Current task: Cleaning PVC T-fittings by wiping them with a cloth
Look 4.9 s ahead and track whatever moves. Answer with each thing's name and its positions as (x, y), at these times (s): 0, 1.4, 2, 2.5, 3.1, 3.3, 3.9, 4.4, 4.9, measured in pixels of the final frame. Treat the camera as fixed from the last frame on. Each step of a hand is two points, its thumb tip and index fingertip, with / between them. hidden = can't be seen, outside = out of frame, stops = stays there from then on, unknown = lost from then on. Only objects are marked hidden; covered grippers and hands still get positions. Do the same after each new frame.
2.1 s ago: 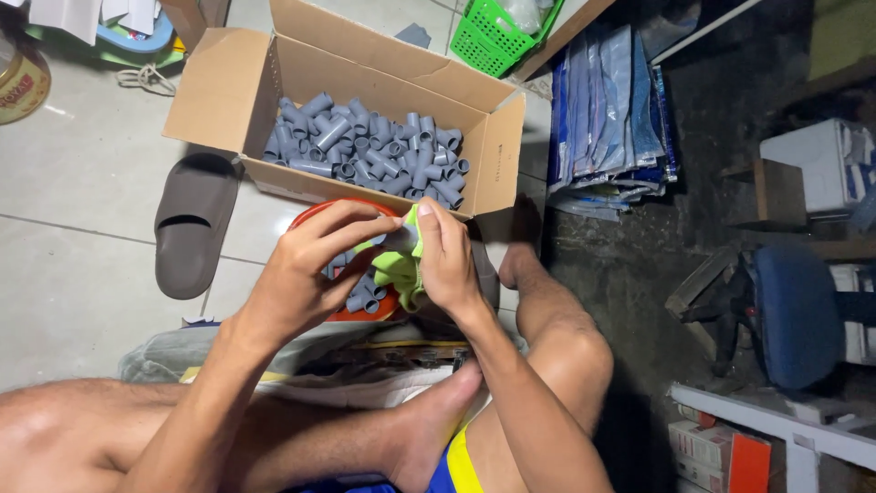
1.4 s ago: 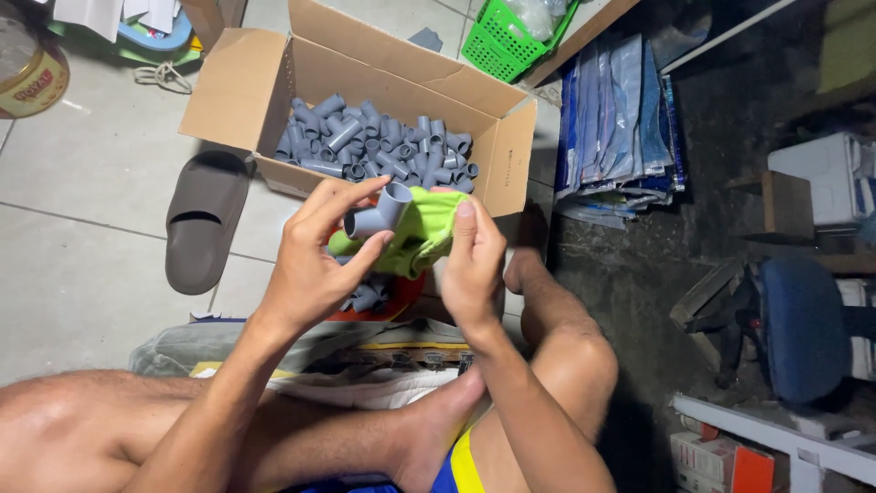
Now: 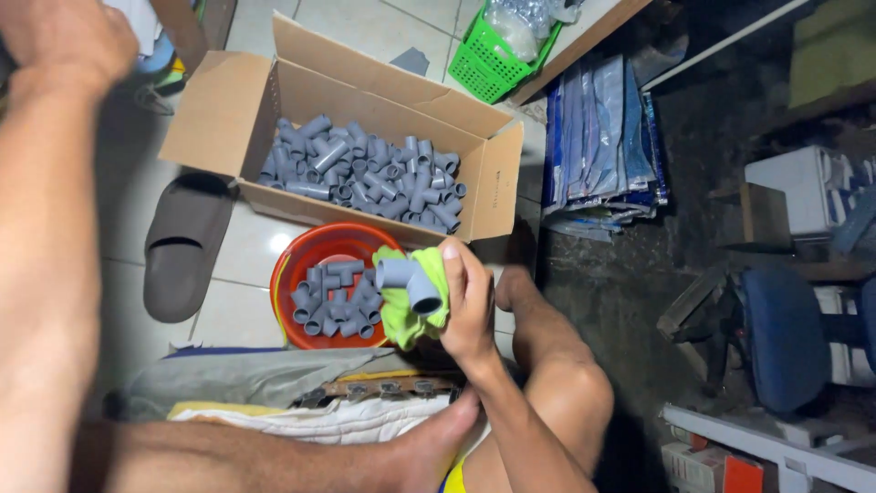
lime green cloth: (405, 308) (410, 310) (388, 318) (412, 302) (394, 283) (382, 274) (364, 334) (428, 268) (386, 330)
gray PVC T-fitting: (409, 282) (404, 266) (404, 269) (396, 272) (373, 232) (367, 231) (386, 254) (374, 264) (399, 283)
left hand: (110, 7)/(85, 26) (413, 292)/(402, 231) (394, 285)/(400, 241) (388, 282)/(392, 242) (369, 256)/(350, 242) (364, 250)/(352, 205) (384, 276)/(390, 230) (370, 286)/(382, 242) (375, 290)/(395, 262)
right hand: (452, 247)/(442, 284) (458, 241)/(448, 272) (449, 238)/(423, 271) (450, 231)/(434, 273) (434, 244)/(417, 238) (418, 256)/(405, 246) (390, 303)/(378, 272) (387, 300)/(381, 304) (419, 318)/(385, 277)

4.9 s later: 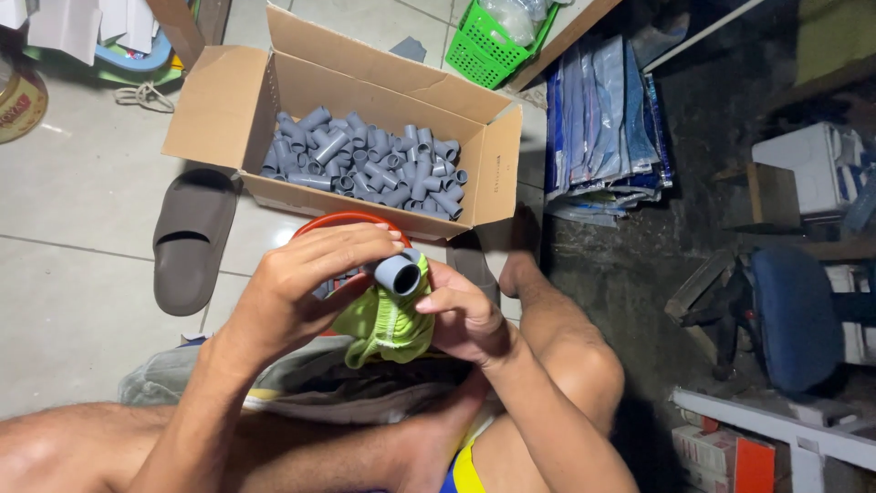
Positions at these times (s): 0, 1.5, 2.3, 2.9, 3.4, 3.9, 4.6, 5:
lime green cloth: (387, 320) (404, 255) (384, 273) (381, 260) (403, 299) (403, 283) (400, 254) (396, 302)
gray PVC T-fitting: (398, 273) (342, 211) (366, 232) (377, 239) (386, 244) (391, 249) (385, 255) (395, 267)
left hand: (374, 280)/(393, 251) (346, 231)/(329, 200) (375, 254)/(361, 209) (377, 265)/(389, 235) (382, 285)/(408, 257) (394, 285)/(382, 240) (381, 280)/(383, 233) (387, 282)/(404, 245)
right hand: (420, 307)/(385, 268) (438, 241)/(428, 206) (418, 237)/(414, 199) (401, 254)/(389, 200) (437, 234)/(409, 249) (435, 235)/(418, 251) (418, 230)/(391, 244) (429, 228)/(406, 244)

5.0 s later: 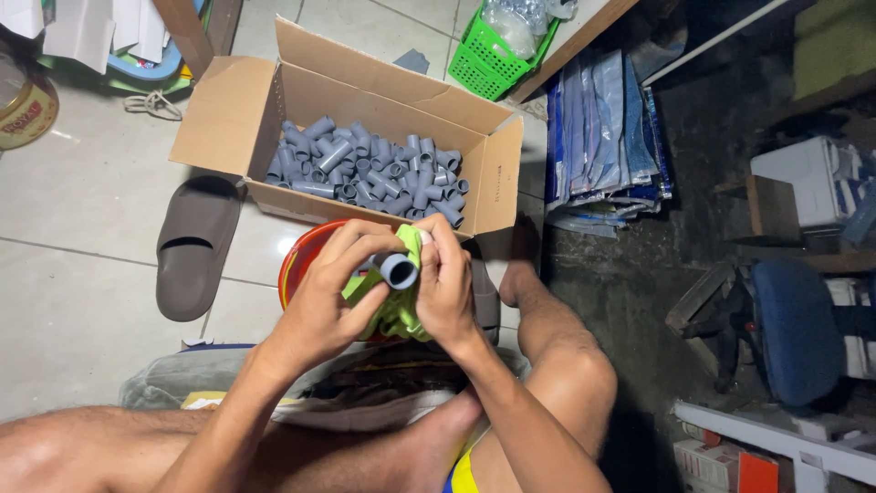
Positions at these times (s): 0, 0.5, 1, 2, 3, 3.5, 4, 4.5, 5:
lime green cloth: (397, 304) (396, 306) (405, 257) (398, 286) (385, 279) (381, 282) (398, 284) (385, 295) (392, 279)
gray PVC T-fitting: (397, 270) (403, 265) (393, 257) (393, 248) (377, 233) (378, 235) (396, 250) (391, 246) (386, 236)
left hand: (388, 284)/(406, 248) (376, 278)/(402, 243) (385, 271)/(394, 234) (388, 275)/(393, 240) (384, 259)/(388, 215) (354, 239)/(371, 214) (381, 257)/(394, 227) (378, 264)/(394, 225) (383, 265)/(381, 204)
right hand: (431, 231)/(407, 248) (422, 243)/(402, 239) (428, 239)/(416, 259) (432, 241)/(410, 252) (396, 262)/(399, 240) (408, 253)/(410, 226) (426, 242)/(412, 228) (417, 242)/(394, 240) (418, 244)/(406, 230)

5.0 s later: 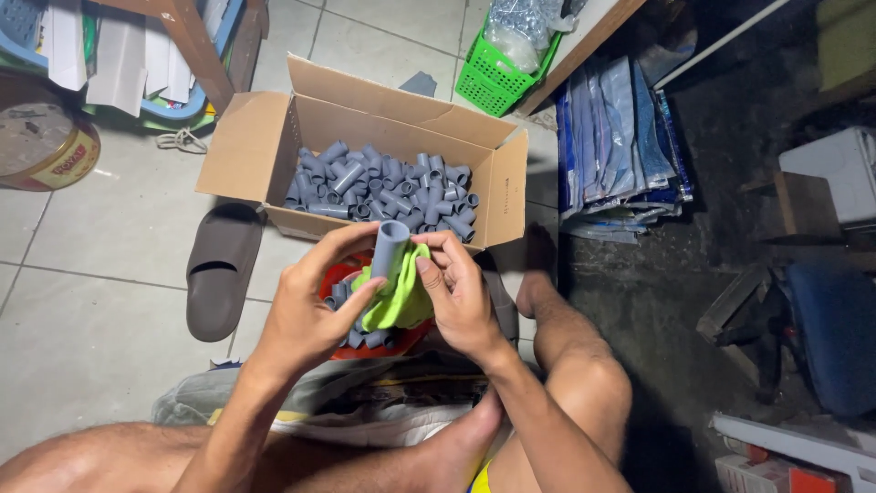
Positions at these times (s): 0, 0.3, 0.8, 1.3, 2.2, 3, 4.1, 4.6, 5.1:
lime green cloth: (398, 293) (407, 313) (398, 294) (409, 309) (417, 295) (424, 292) (403, 314) (405, 277) (379, 316)
gray PVC T-fitting: (390, 252) (412, 272) (417, 270) (411, 281) (412, 261) (406, 268) (422, 281) (381, 243) (383, 275)
left hand: (387, 279)/(383, 221) (393, 280)/(414, 253) (409, 296)/(415, 251) (390, 275)/(400, 286) (407, 296)/(392, 216) (420, 306)/(421, 283) (417, 298)/(414, 244) (392, 274)/(390, 233) (375, 281)/(394, 241)
right hand: (422, 257)/(411, 245) (437, 249)/(415, 267) (441, 239)/(425, 267) (438, 243)/(423, 272) (443, 239)/(436, 263) (437, 253)/(436, 277) (440, 241)/(432, 268) (421, 246)/(414, 252) (387, 322)/(375, 287)

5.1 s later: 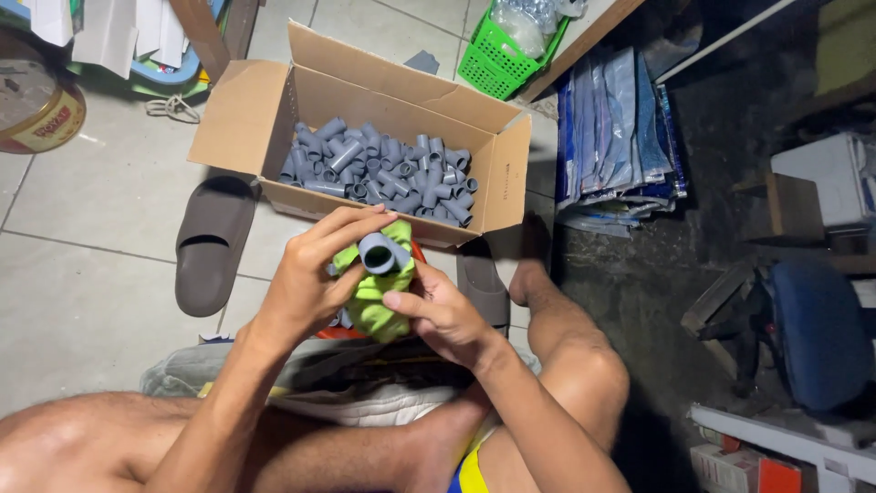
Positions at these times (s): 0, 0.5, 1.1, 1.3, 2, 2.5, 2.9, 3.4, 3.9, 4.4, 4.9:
lime green cloth: (376, 294) (414, 235) (393, 306) (385, 302) (408, 293) (404, 274) (407, 282) (408, 276) (400, 278) (387, 286) (548, 239)
gray PVC T-fitting: (382, 253) (365, 253) (385, 252) (388, 245) (388, 252) (391, 237) (404, 223) (375, 253) (375, 242) hidden hidden
left hand: (374, 258)/(395, 218) (370, 266)/(374, 224) (384, 271)/(395, 207) (366, 263)/(404, 235) (339, 218)/(365, 247) (331, 234)/(389, 243) (283, 213)/(374, 219) (302, 225)/(388, 222) (311, 229)/(403, 266) (373, 236)/(386, 243) (348, 292)/(347, 272)
right hand: (384, 301)/(373, 265) (417, 293)/(385, 274) (404, 283)/(380, 254) (431, 252)/(392, 243) (405, 279)/(403, 278) (408, 284)/(397, 256) (418, 265)/(404, 239) (411, 278)/(388, 256) (412, 279)/(388, 257) (397, 263)/(389, 242) (590, 221)/(583, 205)

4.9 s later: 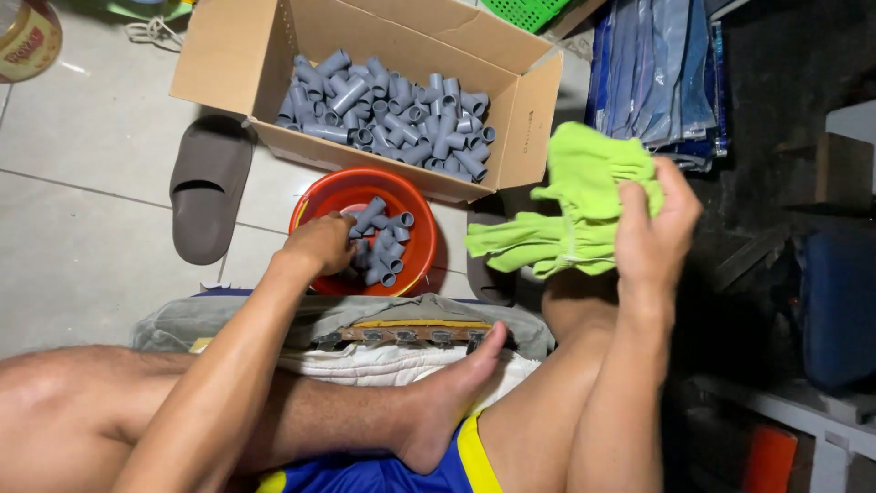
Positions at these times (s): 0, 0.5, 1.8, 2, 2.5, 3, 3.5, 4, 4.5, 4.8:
lime green cloth: (575, 203) (568, 212) (537, 207) (538, 206) (530, 207) (507, 200) (480, 175) (520, 166) (408, 143) (401, 157)
gray PVC T-fitting: hidden hidden hidden hidden hidden hidden hidden (374, 66) (364, 137) (356, 152)
left hand: (353, 246)/(353, 225) (371, 229)/(369, 201) (320, 225)/(325, 230) (321, 231)/(339, 226) (357, 216)/(361, 203) (352, 125)/(361, 102) (342, 116)/(326, 68) (383, 81)/(371, 58) (376, 179)/(348, 94) (353, 194)/(315, 117)
right hand: (626, 183)/(620, 165) (609, 190)/(602, 186) (557, 191)/(549, 187) (553, 191)/(545, 186) (555, 192)/(546, 186) (529, 185)/(533, 183) (508, 162)/(502, 155) (557, 157)/(548, 143) (418, 223)/(403, 175) (398, 231)/(409, 243)

